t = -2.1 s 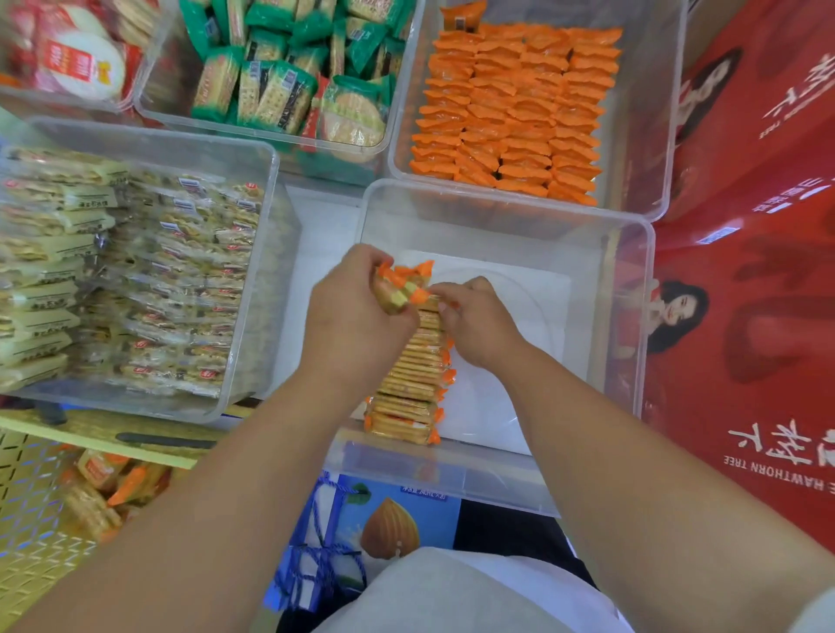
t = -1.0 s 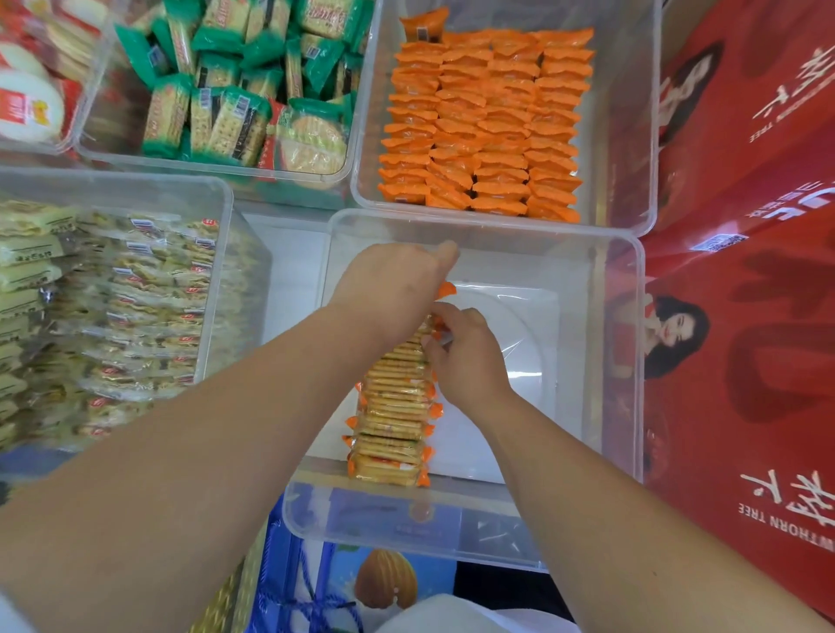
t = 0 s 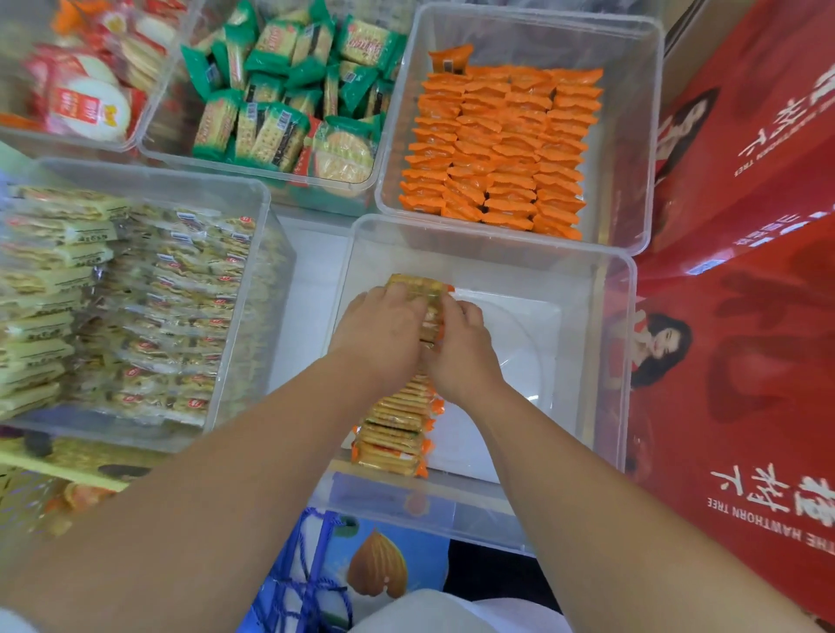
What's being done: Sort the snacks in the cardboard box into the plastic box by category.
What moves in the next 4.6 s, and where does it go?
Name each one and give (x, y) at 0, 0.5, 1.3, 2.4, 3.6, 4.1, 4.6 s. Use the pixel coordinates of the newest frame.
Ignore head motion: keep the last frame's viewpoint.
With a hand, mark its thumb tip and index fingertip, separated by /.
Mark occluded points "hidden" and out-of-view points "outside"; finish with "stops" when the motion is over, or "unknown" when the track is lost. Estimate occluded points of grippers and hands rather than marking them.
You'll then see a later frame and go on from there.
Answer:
bunch of orange-edged cracker packets: hidden hidden (57, 493) outside (332, 341) stops
left hand: (406, 334)/(422, 302) (111, 535)/(102, 510) (159, 558)/(130, 454) outside (336, 350)/(316, 312) (335, 343)/(314, 308) (340, 344)/(318, 308)
right hand: (414, 340)/(439, 293) (229, 481)/(234, 435) (102, 630)/(169, 566) outside/(16, 540) (435, 289)/(437, 273) (424, 306)/(424, 301) (425, 293)/(428, 279)

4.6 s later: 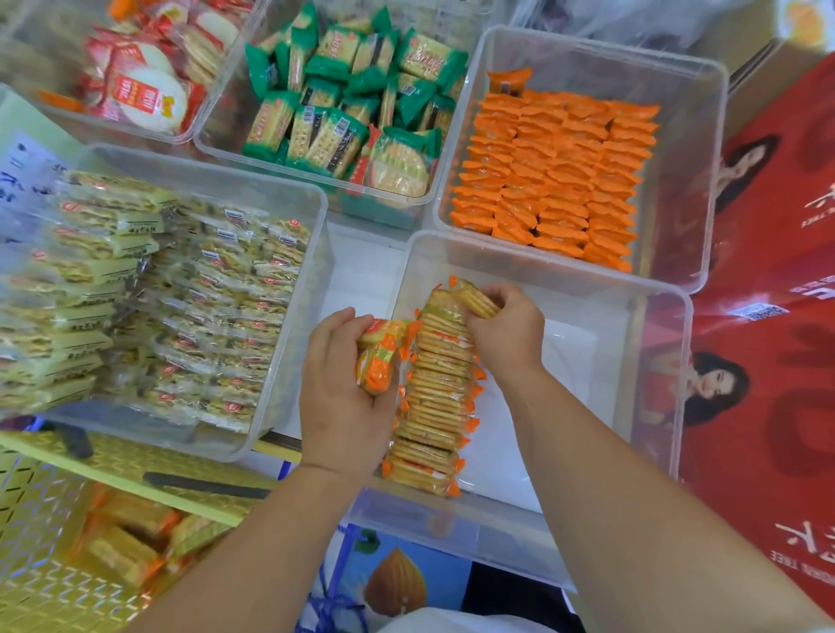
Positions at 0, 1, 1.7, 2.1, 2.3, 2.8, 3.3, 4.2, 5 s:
bunch of orange-edged cracker packets: (461, 301) (446, 299) (469, 313) (462, 311) (456, 305) (465, 298) (482, 309) (449, 301) (456, 307)
bunch of orange-edged cracker packets: (382, 352) (382, 353) (383, 352) (384, 352) (417, 358) (449, 378) (472, 392) (407, 389) (359, 439)
left hand: (392, 360)/(371, 321) (398, 357)/(372, 321) (398, 357)/(370, 318) (400, 357)/(370, 319) (406, 373)/(396, 319) (460, 365)/(457, 338) (441, 376)/(447, 347) (434, 400)/(421, 377) (394, 437)/(402, 422)
right hand: (467, 311)/(472, 298) (460, 299)/(455, 279) (486, 317)/(488, 299) (492, 308)/(479, 299) (479, 303)/(472, 297) (488, 299)/(477, 293) (501, 308)/(508, 296) (453, 307)/(468, 304) (461, 377)/(423, 399)

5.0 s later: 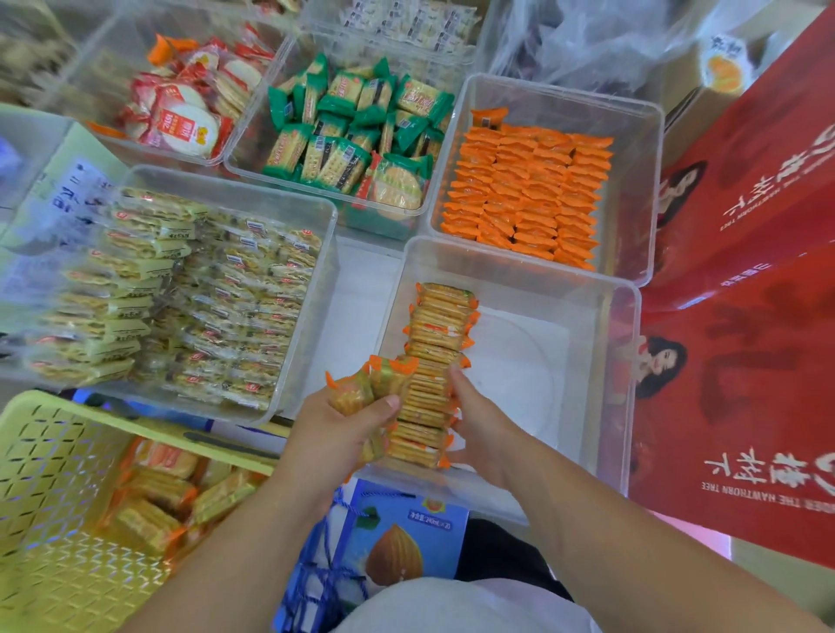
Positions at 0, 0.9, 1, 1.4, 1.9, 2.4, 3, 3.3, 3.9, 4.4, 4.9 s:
bunch of orange-edged cracker packets: (369, 389) (419, 448) (426, 446) (494, 424) (484, 458) (464, 454) (477, 461) stops
bunch of orange-edged cracker packets: (153, 506) (153, 506) (153, 506) (153, 506) (153, 506) (153, 506) (153, 506) (195, 487) (214, 500) (198, 490) (184, 555)
left hand: (395, 398)/(402, 386) (421, 395)/(433, 403) (431, 399)/(436, 403) (411, 442)/(359, 386) (405, 456)/(350, 386) (403, 461)/(350, 390) (221, 491)/(209, 508) (160, 545)/(174, 463) (164, 548)/(185, 462) (152, 555)/(150, 497) (126, 590)/(206, 507)
right hand: (452, 357)/(419, 379) (427, 424)/(411, 430) (420, 433)/(410, 426) (486, 442)/(500, 426) (500, 467)/(483, 432) (448, 466)/(459, 441) (453, 447)/(484, 427) (349, 493)/(372, 459) (248, 570)/(236, 547) (228, 572)/(236, 526) (128, 585)/(143, 526)

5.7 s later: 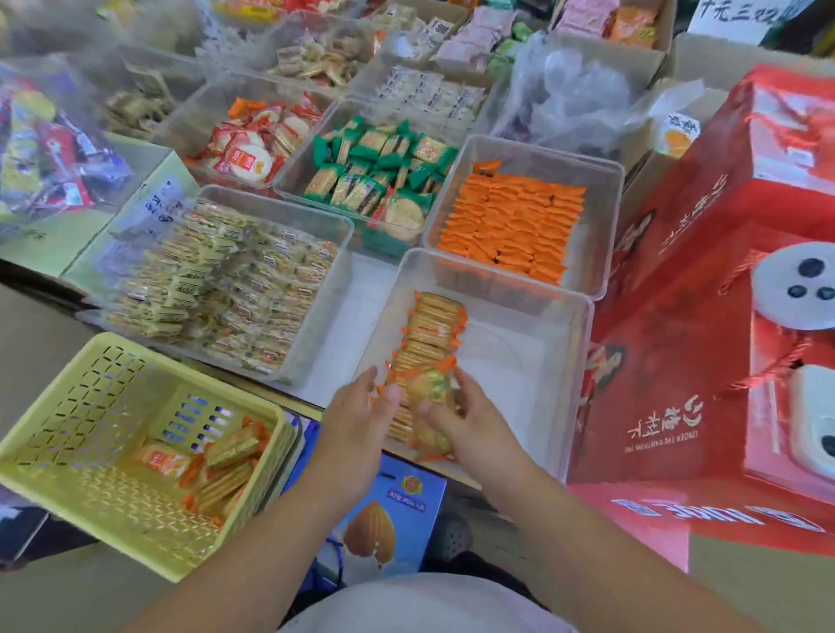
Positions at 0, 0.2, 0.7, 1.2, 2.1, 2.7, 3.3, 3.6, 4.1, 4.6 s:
bunch of orange-edged cracker packets: (432, 407) (490, 371) (460, 402) (449, 399) (468, 393) stops
bunch of orange-edged cracker packets: (224, 467) (224, 467) (224, 467) (224, 467) (224, 467) (224, 467) (230, 474) (249, 473) (247, 465) (136, 435)
left hand: (405, 376)/(385, 365) (403, 421)/(354, 370) (392, 442)/(337, 372) (396, 433)/(339, 375) (198, 442)/(192, 410) (162, 475)/(171, 459) (241, 470)/(239, 457) (244, 500)/(249, 466) (224, 498)/(259, 437) (138, 471)/(172, 425)
right hand: (415, 405)/(425, 367) (467, 381)/(516, 354) (453, 403)/(465, 374) (465, 424)/(464, 374) (394, 417)/(422, 397) (241, 491)/(255, 442) (252, 486)/(256, 440) (250, 485)/(256, 436) (243, 479)/(249, 424) (132, 435)/(172, 418)

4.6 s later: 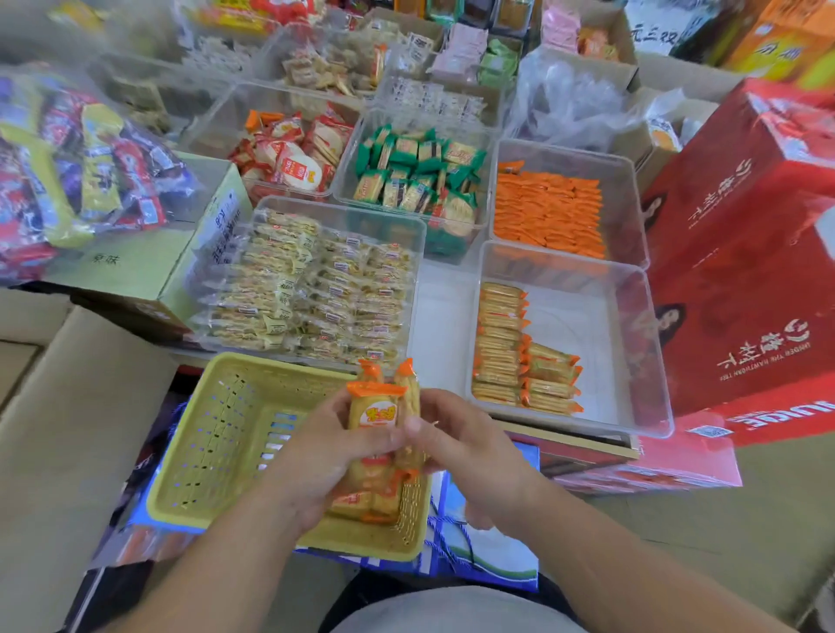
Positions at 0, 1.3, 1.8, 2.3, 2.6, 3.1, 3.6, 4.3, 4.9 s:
bunch of orange-edged cracker packets: (385, 420) (530, 379) (526, 371) (566, 298) (541, 325) (540, 333) (541, 335) (535, 337) (530, 335)
left hand: (411, 448)/(399, 410) (515, 343)/(509, 354) (491, 339)/(497, 344) (531, 377)/(471, 334) (532, 391)/(463, 328) stops
right hand: (404, 415)/(401, 403) (544, 357)/(527, 360) (529, 354)/(506, 356) (551, 314)/(572, 298) (535, 340)/(546, 313) (541, 353)/(545, 318) (539, 345)/(547, 325) (538, 328)/(546, 323) (529, 340)/(541, 314)

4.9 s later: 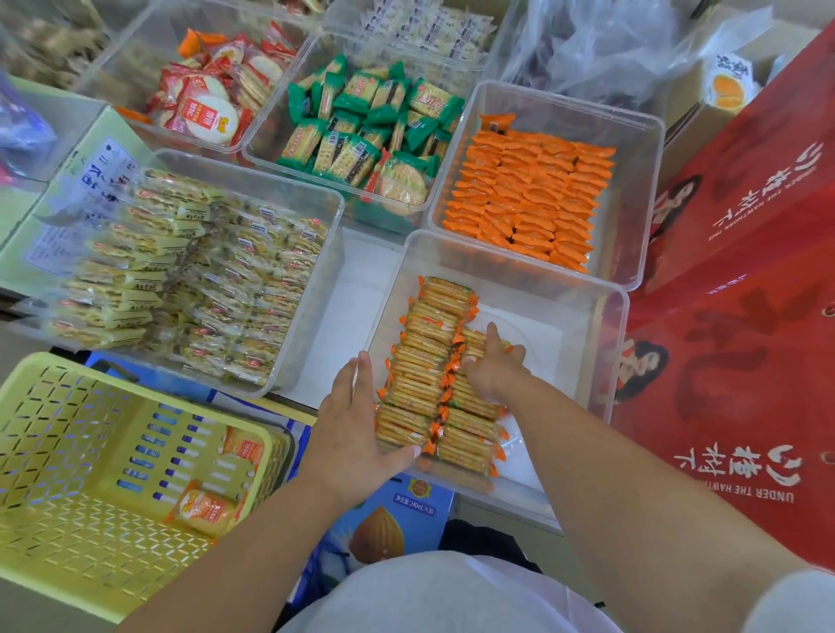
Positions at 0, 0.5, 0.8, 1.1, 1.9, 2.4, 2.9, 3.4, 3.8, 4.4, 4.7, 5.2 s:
bunch of orange-edged cracker packets: (475, 350) (491, 356) stops
bunch of orange-edged cracker packets: (215, 493) (215, 493) (215, 493) (224, 506) (243, 482) (244, 495) (209, 490) (52, 526) (327, 511) (426, 496) (396, 471) (439, 440)
left hand: (421, 439)/(357, 347) (230, 428)/(225, 416) (200, 494)/(212, 451) (239, 518)/(220, 503) (216, 503)/(230, 477) (213, 526)/(256, 470) (181, 522)/(218, 469) (70, 589)/(132, 493) (332, 563)/(348, 440) (441, 459)/(438, 438) (410, 425)/(429, 418) (453, 441)/(428, 378)
right hand: (468, 357)/(496, 324) (455, 362)/(502, 335) (368, 437)/(405, 393) (232, 528)/(258, 481) (253, 515)/(250, 497) (254, 520)/(253, 500) (255, 521)/(250, 500) (139, 526)/(204, 453) (322, 486)/(331, 431) (416, 470)/(390, 424) (454, 447)/(423, 376) (544, 372)/(431, 362)

